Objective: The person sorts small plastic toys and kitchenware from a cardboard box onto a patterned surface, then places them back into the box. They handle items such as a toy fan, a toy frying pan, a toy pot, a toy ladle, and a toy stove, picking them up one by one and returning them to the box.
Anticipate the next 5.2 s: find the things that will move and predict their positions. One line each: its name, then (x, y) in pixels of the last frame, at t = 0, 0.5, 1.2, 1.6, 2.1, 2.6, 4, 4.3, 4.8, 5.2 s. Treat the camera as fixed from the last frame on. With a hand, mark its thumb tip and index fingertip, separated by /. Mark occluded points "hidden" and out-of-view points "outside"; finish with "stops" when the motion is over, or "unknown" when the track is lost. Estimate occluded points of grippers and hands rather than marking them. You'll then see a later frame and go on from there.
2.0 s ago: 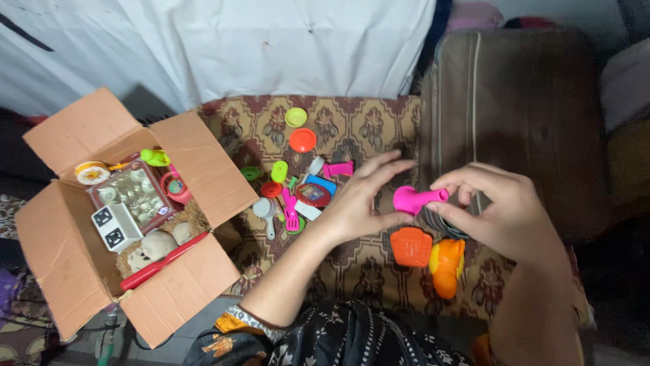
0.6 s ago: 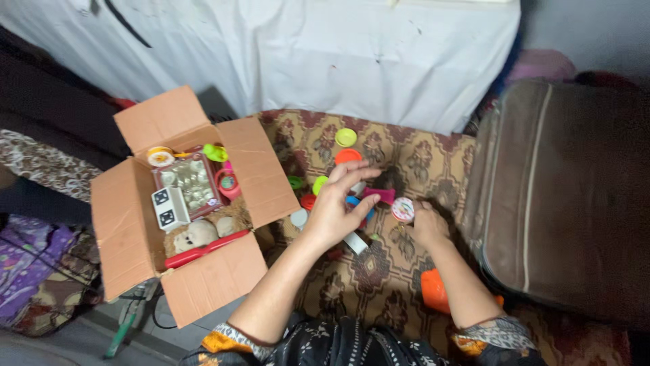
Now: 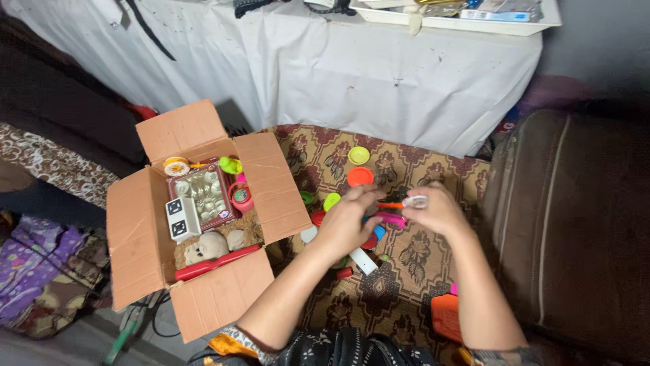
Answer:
orange and white rattle drum: (414, 202) (419, 183) (444, 215) (408, 194) (226, 161) (108, 163) (196, 165) (199, 168) (201, 168) (196, 165)
left hand: (379, 221)/(382, 195) (412, 208)/(411, 211) (423, 236)/(425, 227) (392, 224)/(419, 217) (281, 221)/(288, 206) (184, 255)/(187, 238) (177, 254)/(180, 242) stops
right hand: (403, 215)/(408, 197) (508, 189)/(469, 170) (437, 230)/(426, 212) (407, 230)/(389, 204) (275, 173)/(269, 158) (145, 156)/(138, 148) (214, 168)/(216, 163) (217, 165)/(217, 161) (216, 162)/(216, 161) (226, 155)/(221, 153)

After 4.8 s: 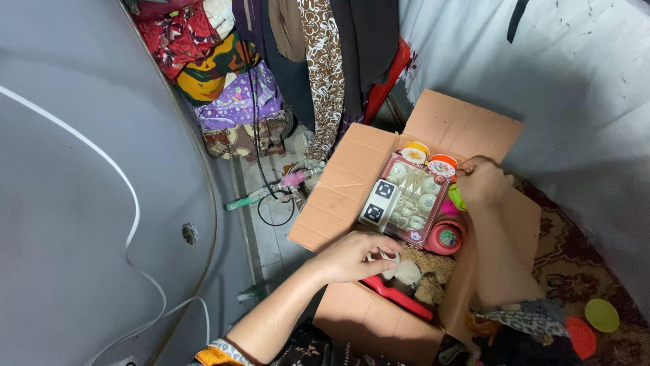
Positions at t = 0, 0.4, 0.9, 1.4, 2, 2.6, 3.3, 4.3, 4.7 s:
red round toy board with sticker: outside outside outside outside outside outside outside (403, 188) (389, 200)
open cardboard box: (413, 232) (413, 232) (413, 232) (413, 232) (413, 232) (413, 232) (413, 232) (413, 232) (402, 213)
left hand: (392, 266)/(399, 250) (399, 271)/(404, 253) (447, 293)/(456, 267) outside outside outside (564, 363)/(571, 360) (335, 196)/(333, 181) (336, 224)/(326, 203)
right hand: (461, 172)/(462, 172) (480, 177)/(478, 172) (522, 239)/(527, 233) outside outside outside outside (428, 198)/(428, 185) (410, 204)/(411, 195)

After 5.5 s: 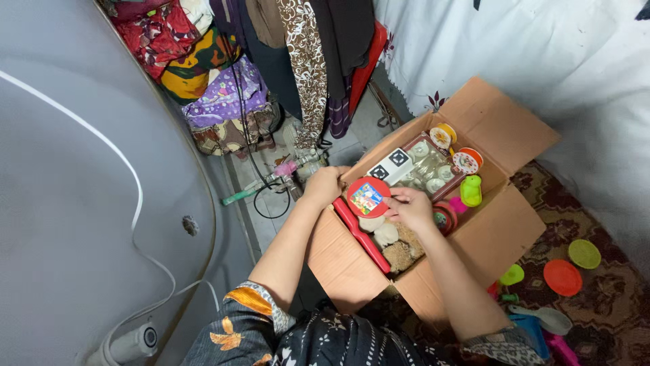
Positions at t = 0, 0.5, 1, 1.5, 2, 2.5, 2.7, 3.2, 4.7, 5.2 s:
red toy rolling pin barrel: (461, 348) (461, 348) (461, 348) (461, 348) (461, 348) (461, 348) hidden hidden outside outside
green rolling pin handle: hidden hidden hidden hidden (518, 315) (518, 315) (518, 315) (503, 318) outside outside
white two-burner toy stove: (501, 357) (501, 357) (501, 357) (501, 357) (501, 357) outside outside stops
blue square toy stove: (530, 333) (530, 333) (530, 333) (530, 333) (530, 333) (525, 337) (523, 338) hidden outside outside
left hand: (343, 183)/(354, 169) (347, 182)/(352, 163) (355, 199)/(357, 178) (409, 228)/(416, 206) (514, 336)/(535, 315) (503, 345)/(520, 335) outside outside/(470, 364) outside outside
right hand: (385, 200)/(386, 193) (383, 195)/(385, 189) (384, 195)/(390, 188) (421, 220)/(421, 208) (538, 321)/(542, 311) (522, 353)/(515, 329) (547, 360)/(551, 341) (503, 318)/(503, 308) outside outside

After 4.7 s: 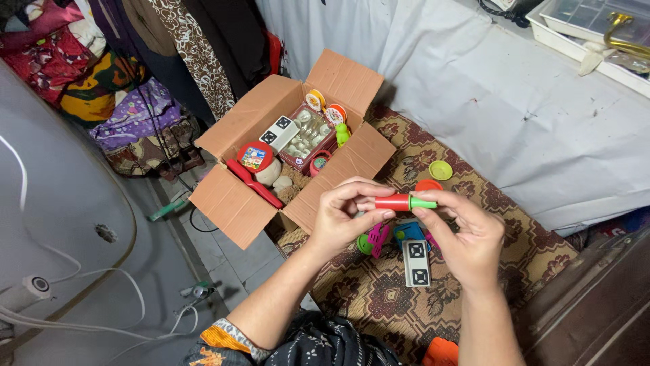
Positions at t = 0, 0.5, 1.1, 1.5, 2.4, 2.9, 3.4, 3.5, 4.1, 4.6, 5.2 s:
red toy rolling pin barrel: (392, 202) (399, 208) (368, 187) (363, 183) (365, 180) (373, 177) (363, 181) (364, 180) (401, 189) (391, 200) (395, 209)
green rolling pin handle: (422, 203) (432, 210) (391, 184) (383, 203) (380, 201) (388, 197) (364, 203) (366, 201) (383, 189) (370, 200) hidden
green rolling pin handle: hidden hidden hidden hidden hidden hidden hidden hidden (444, 188) (422, 201) (425, 210)
white two-burner toy stove: (416, 263) (416, 263) (415, 265) (433, 277) (446, 275) stops
magenta toy stand: (442, 246) (442, 246) (442, 246) (430, 239) (445, 242) stops
left hand: (387, 215)/(388, 192) (394, 218)/(397, 198) (373, 197)/(372, 175) (369, 185)/(372, 166) (371, 186)/(372, 170) (380, 183)/(382, 166) (367, 188)/(367, 168) (365, 187)/(361, 166) (406, 201)/(409, 180) (397, 213)/(399, 189) (400, 222)/(401, 198)
right hand: (420, 210)/(425, 191) (428, 216)/(430, 195) (403, 265)/(425, 234) (433, 267)/(440, 247) (410, 232)/(407, 221) (385, 238)/(385, 230) (392, 225)/(394, 214) (394, 225)/(394, 218) (451, 195)/(449, 182) (422, 204)/(425, 191) (421, 215)/(427, 196)

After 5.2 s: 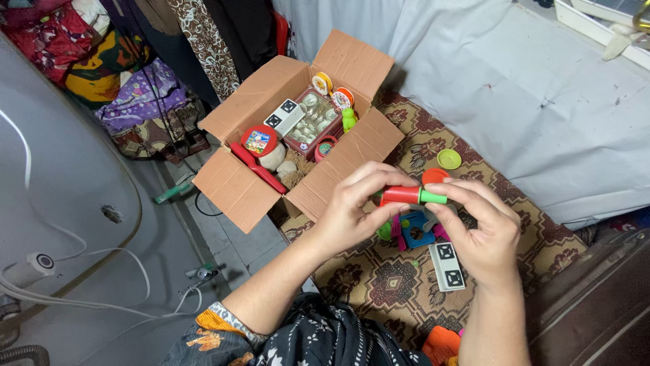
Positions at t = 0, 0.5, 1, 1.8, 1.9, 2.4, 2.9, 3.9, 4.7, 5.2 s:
red toy rolling pin barrel: (401, 195) (400, 198) (427, 181) (430, 161) (421, 150) (311, 106) (258, 128) (255, 131) (247, 132) (247, 132)
green rolling pin handle: hidden hidden (394, 174) (398, 154) (390, 145) (291, 109) (246, 136) (246, 140) (240, 141) (240, 141)
green rolling pin handle: (433, 197) (431, 201) (462, 188) (464, 170) (453, 155) (331, 102) (269, 120) (263, 122) (255, 123) (255, 123)
left hand: (406, 209)/(409, 183) (407, 213)/(408, 188) (394, 187)/(397, 161) (399, 165)/(402, 151) (392, 159)/(394, 143) (264, 97)/(256, 76) (181, 104)/(178, 97) (179, 111)/(178, 104) (280, 120)/(281, 113) (374, 169)/(375, 162)
right hand: (429, 202)/(436, 183) (427, 205)/(431, 188) (454, 194)/(463, 171) (461, 182)/(471, 161) (448, 170)/(455, 148) (335, 114)/(333, 100) (271, 127)/(265, 119) (269, 124)/(269, 118) (340, 129)/(340, 124) (434, 213)/(435, 207)

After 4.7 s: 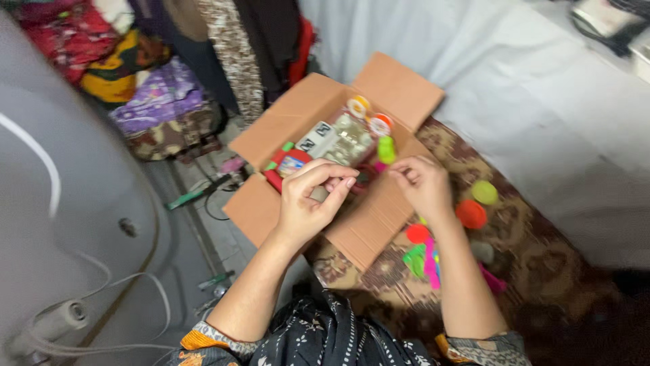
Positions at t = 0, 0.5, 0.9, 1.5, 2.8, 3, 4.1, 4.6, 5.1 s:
green toy knife: hidden (443, 275) (443, 275) (434, 274) (543, 314) (535, 306) outside outside outside
left hand: (350, 179)/(352, 173) (454, 247)/(457, 240) (447, 251)/(447, 244) (443, 262)/(444, 256) (516, 300)/(532, 276) (514, 296)/(521, 275) (612, 364)/(621, 360) (544, 277)/(548, 270) (530, 270)/(534, 263)
right hand: (394, 173)/(395, 167) (476, 261)/(478, 254) (432, 261)/(439, 256) (424, 254)/(431, 249) (548, 310)/(522, 301) (549, 318)/(532, 290) outside (498, 334)/(502, 323) outside

